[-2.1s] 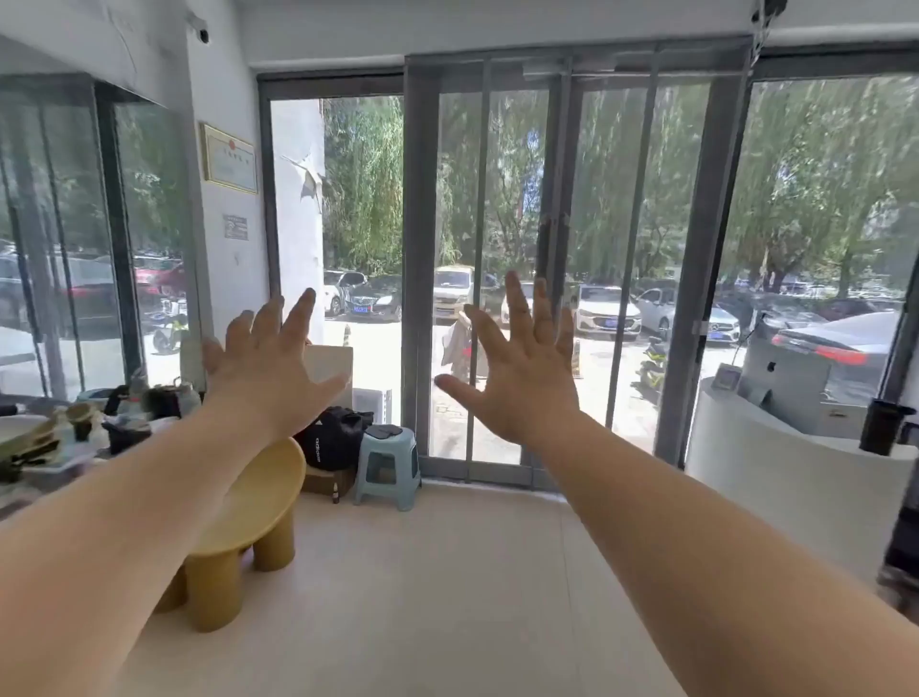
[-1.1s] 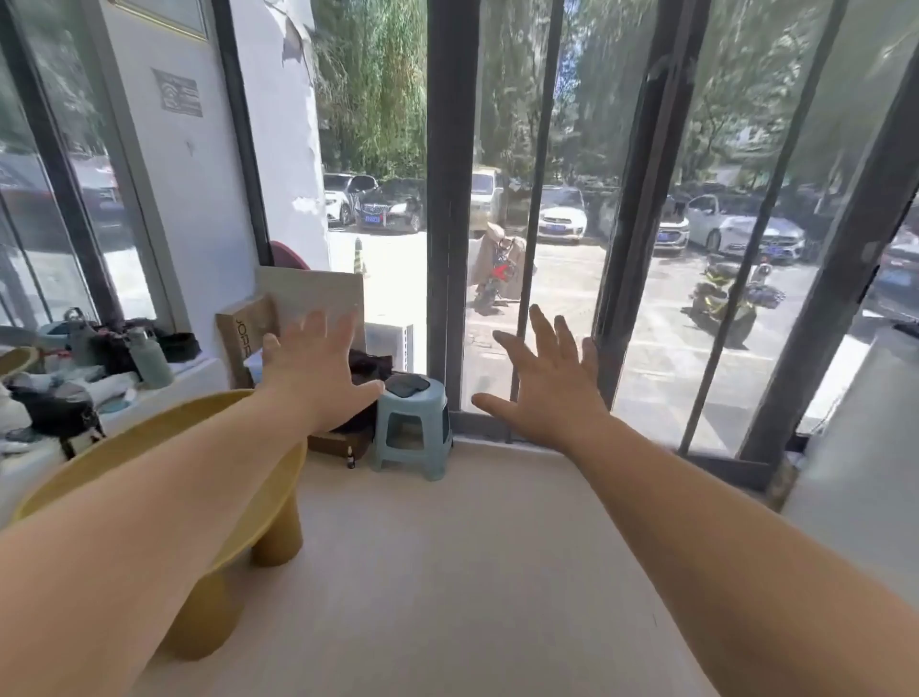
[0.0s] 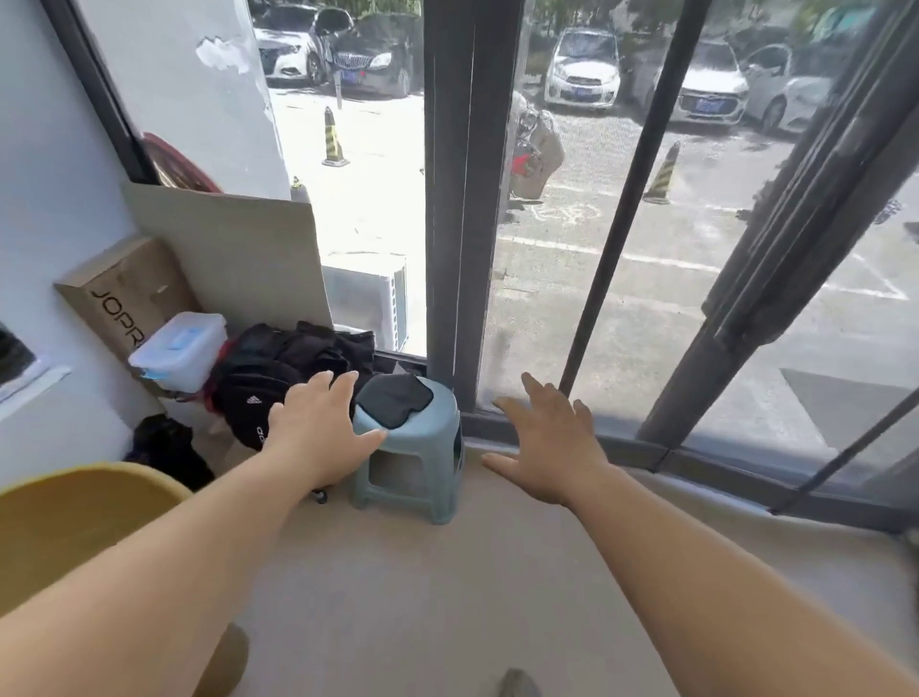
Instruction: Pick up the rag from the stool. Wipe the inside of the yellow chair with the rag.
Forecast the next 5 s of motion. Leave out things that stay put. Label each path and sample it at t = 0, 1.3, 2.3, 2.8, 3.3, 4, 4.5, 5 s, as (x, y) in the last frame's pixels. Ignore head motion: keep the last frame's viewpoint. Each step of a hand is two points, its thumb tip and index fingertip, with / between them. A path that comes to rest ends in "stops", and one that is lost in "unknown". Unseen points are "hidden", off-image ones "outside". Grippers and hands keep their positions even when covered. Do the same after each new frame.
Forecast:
green and dark gray rag: (393, 398) (393, 398) (380, 359) (360, 299) (314, 407) outside outside outside
left hand: (383, 426)/(350, 366) (390, 385)/(375, 379) (372, 361)/(360, 359) (372, 301)/(359, 292) (290, 404)/(285, 395) outside outside outside
right hand: (481, 449)/(497, 392) (416, 387)/(412, 382) (389, 351)/(380, 353) (367, 293)/(356, 286) (303, 385)/(282, 382) outside outside outside

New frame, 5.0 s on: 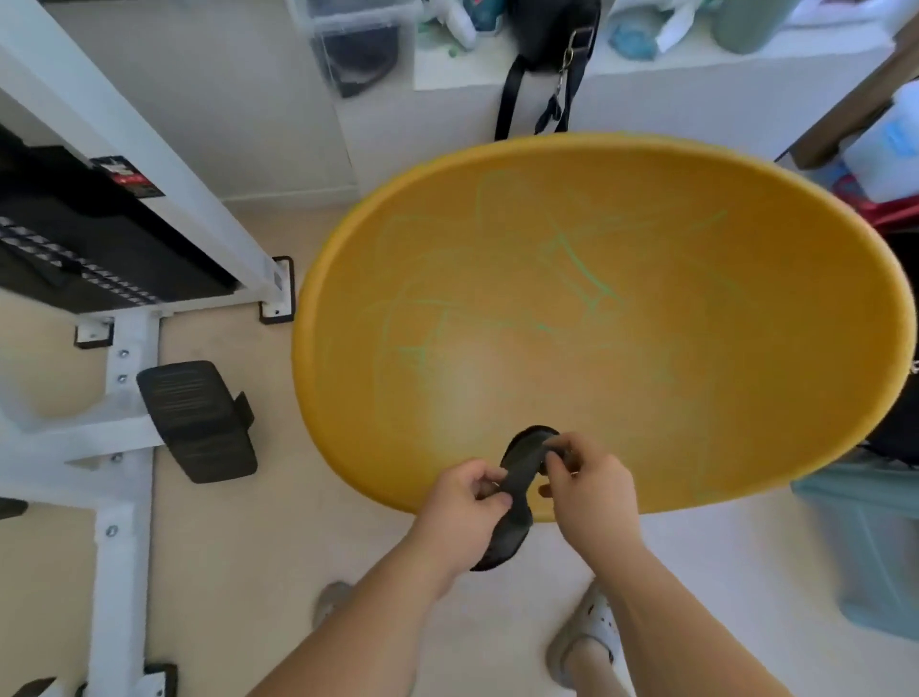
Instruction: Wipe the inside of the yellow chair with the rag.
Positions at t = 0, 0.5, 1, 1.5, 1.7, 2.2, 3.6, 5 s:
green and dark gray rag: (517, 489) (523, 444) (515, 435) (504, 432) (493, 466) (497, 390) (484, 377) (487, 396)
left hand: (507, 492)/(518, 486) (443, 480)/(437, 480) (443, 463)/(423, 458) (419, 478)/(406, 475) (412, 479)/(403, 472) (407, 466)/(397, 452) (395, 450)/(398, 437) (410, 457)/(393, 448)
right hand: (553, 452)/(541, 450) (504, 455)/(498, 431) (488, 417)/(501, 381) (472, 427)/(465, 396) (466, 479)/(445, 456) (461, 385)/(463, 352) (442, 367)/(455, 328) (445, 396)/(450, 356)

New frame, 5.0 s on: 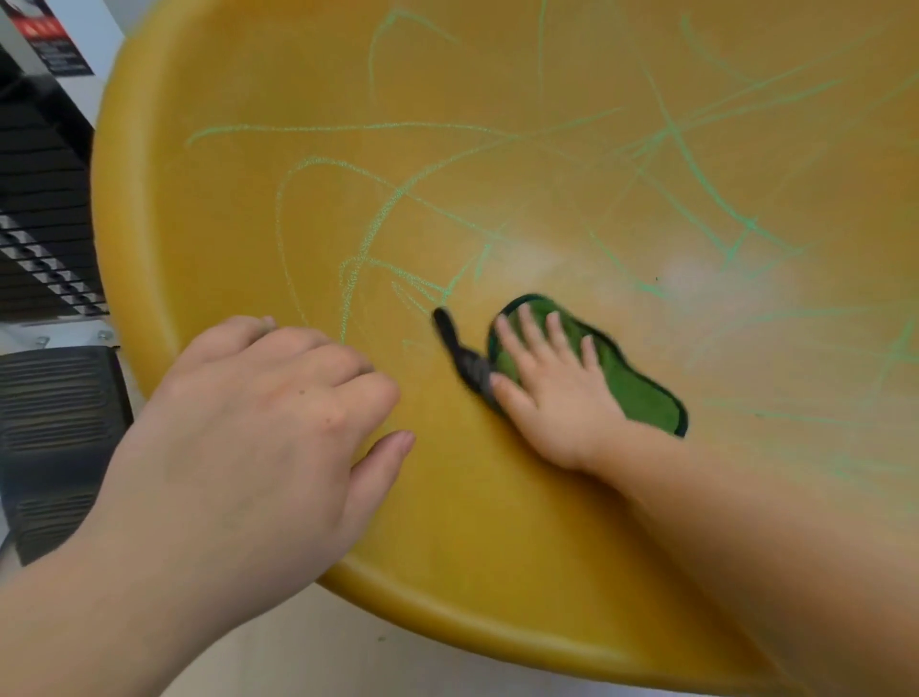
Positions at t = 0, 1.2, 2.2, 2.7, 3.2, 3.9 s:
green and dark gray rag: (574, 374) (554, 380) (528, 372) (584, 341) (358, 295) (307, 254)
left hand: (404, 430)/(366, 422) (306, 395)/(290, 321) (300, 414)/(291, 328) (311, 422)/(284, 304) (290, 379)/(123, 157) (301, 391)/(124, 161)
right hand: (489, 372)/(497, 316) (493, 370)/(492, 312) (461, 347)/(464, 293) (529, 323)/(544, 279) (280, 287)/(273, 205) (254, 265)/(237, 168)

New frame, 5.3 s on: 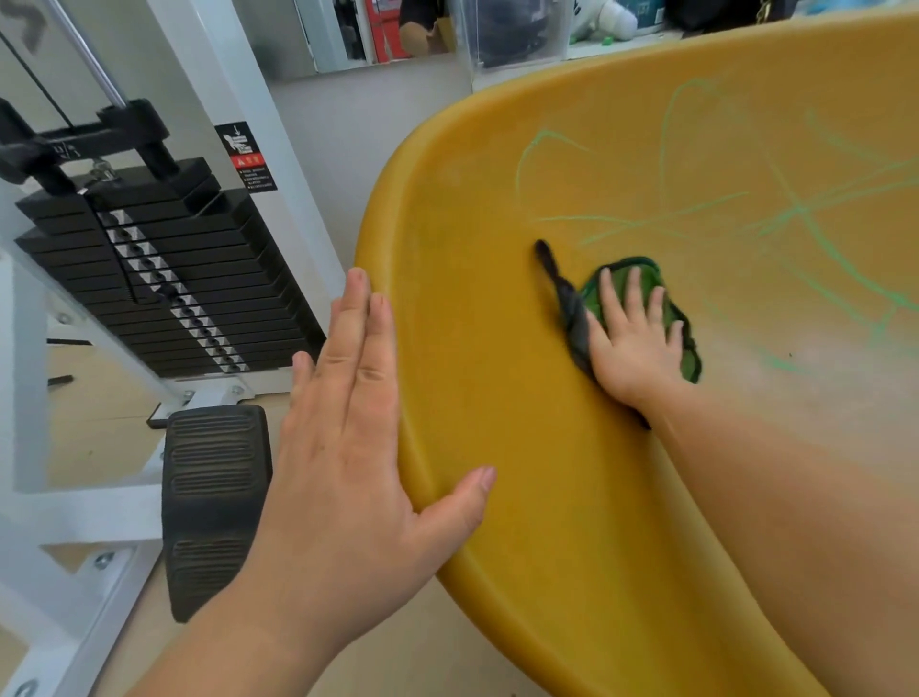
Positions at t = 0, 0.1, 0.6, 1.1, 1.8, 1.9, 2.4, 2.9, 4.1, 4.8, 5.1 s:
green and dark gray rag: (632, 331) (630, 328) (620, 344) (637, 508) (779, 622) (782, 498) (779, 600) (726, 497) (701, 581) (904, 571) outside
left hand: (498, 465)/(386, 288) (495, 456)/(387, 284) (490, 473)/(387, 306) (609, 516)/(516, 399) (724, 587)/(622, 461) (699, 574)/(613, 470) (637, 575)/(555, 541) (628, 568)/(560, 550) (621, 539)/(542, 466) (824, 549)/(795, 489) (811, 581)/(772, 511)
right hand: (580, 309)/(601, 271) (584, 306)/(606, 265) (575, 333)/(580, 288) (603, 550)/(565, 461) (751, 677)/(674, 572) (730, 539)/(683, 457) (731, 669)/(675, 553) (676, 542)/(639, 448) (643, 649)/(588, 530) (808, 582)/(792, 493) outside

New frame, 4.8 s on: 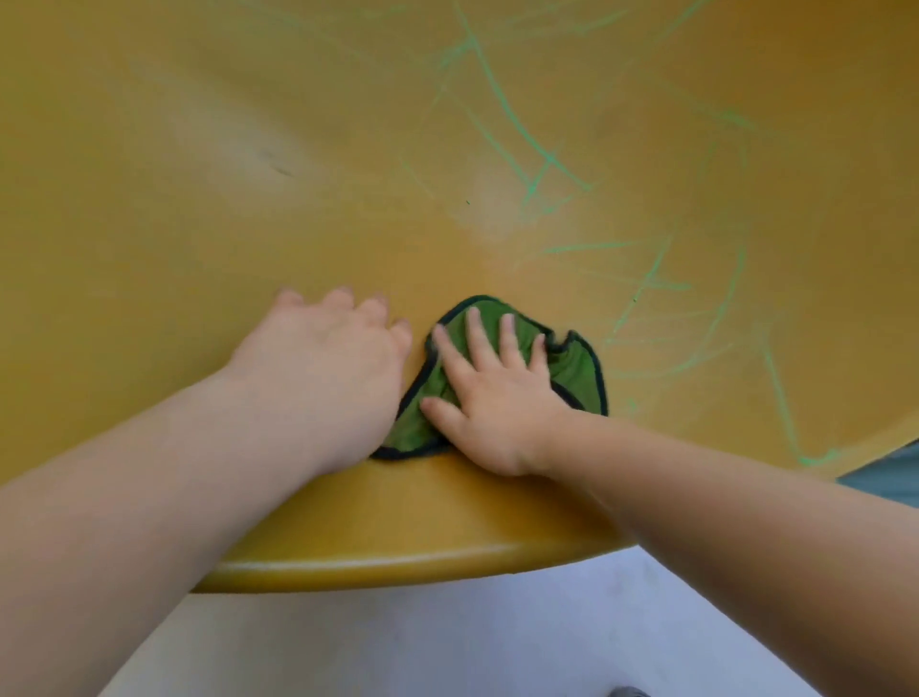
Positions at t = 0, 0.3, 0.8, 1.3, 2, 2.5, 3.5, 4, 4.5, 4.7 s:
green and dark gray rag: (492, 381) (614, 483) (594, 288) (716, 300) (612, 344) (436, 478) (595, 403) (468, 393) (584, 344) (532, 416)
left hand: (402, 366)/(405, 319) (396, 397)/(395, 344) (415, 427)/(405, 359) (416, 427)/(403, 365) (357, 394)/(341, 368) (280, 386)/(288, 347) (320, 382)/(316, 358) (321, 369)/(326, 330) (380, 364)/(381, 326) (463, 342)/(463, 301)
right hand: (420, 402)/(432, 330) (553, 526)/(518, 443) (508, 311)/(532, 252) (617, 325)/(632, 267) (547, 376)/(535, 314) (403, 539)/(340, 481) (544, 437)/(527, 348) (372, 447)/(377, 355) (499, 355)/(505, 300) (478, 462)/(448, 394)

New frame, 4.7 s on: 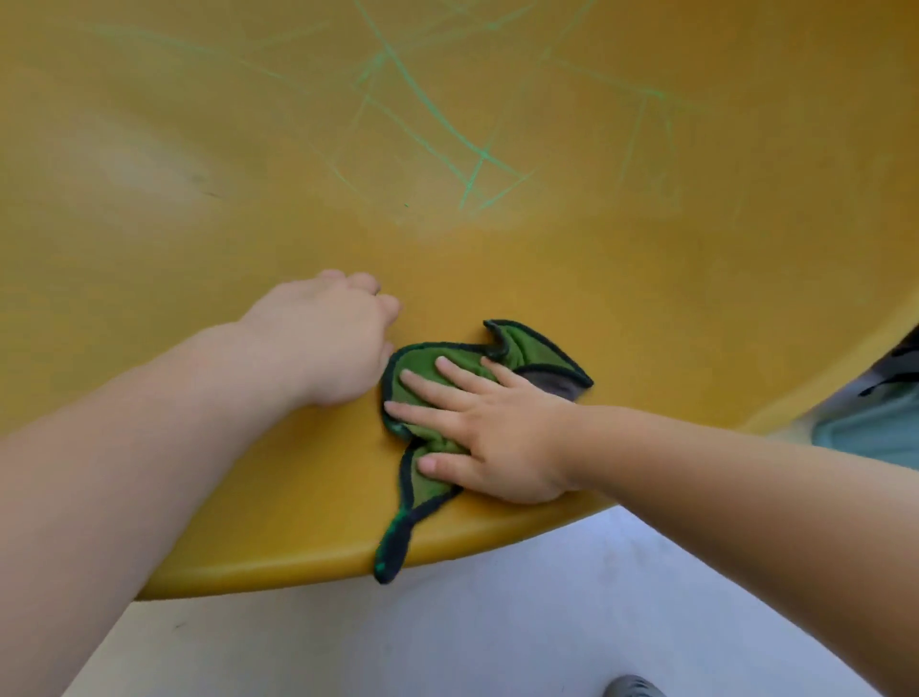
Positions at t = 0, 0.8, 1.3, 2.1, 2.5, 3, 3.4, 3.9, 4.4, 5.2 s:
green and dark gray rag: (471, 405) (673, 316) (671, 330) (688, 370) (710, 302) (752, 340) (510, 517) (525, 410) (726, 321) (783, 184)
left hand: (395, 340)/(398, 301) (543, 341)/(533, 276) (538, 328)/(516, 260) (527, 405)/(523, 322) (514, 404)/(490, 347) (465, 342)/(454, 322) (439, 315)/(443, 298) (432, 315)/(433, 295) (494, 362)/(486, 318) (566, 355)/(551, 266)
right hand: (417, 455)/(389, 394) (582, 330)/(613, 259) (580, 339)/(600, 277) (580, 387)/(612, 305) (593, 315)/(641, 238) (644, 362)/(650, 294) (445, 573)/(408, 489) (431, 449)/(448, 362) (637, 367)/(635, 287) (649, 230)/(723, 121)

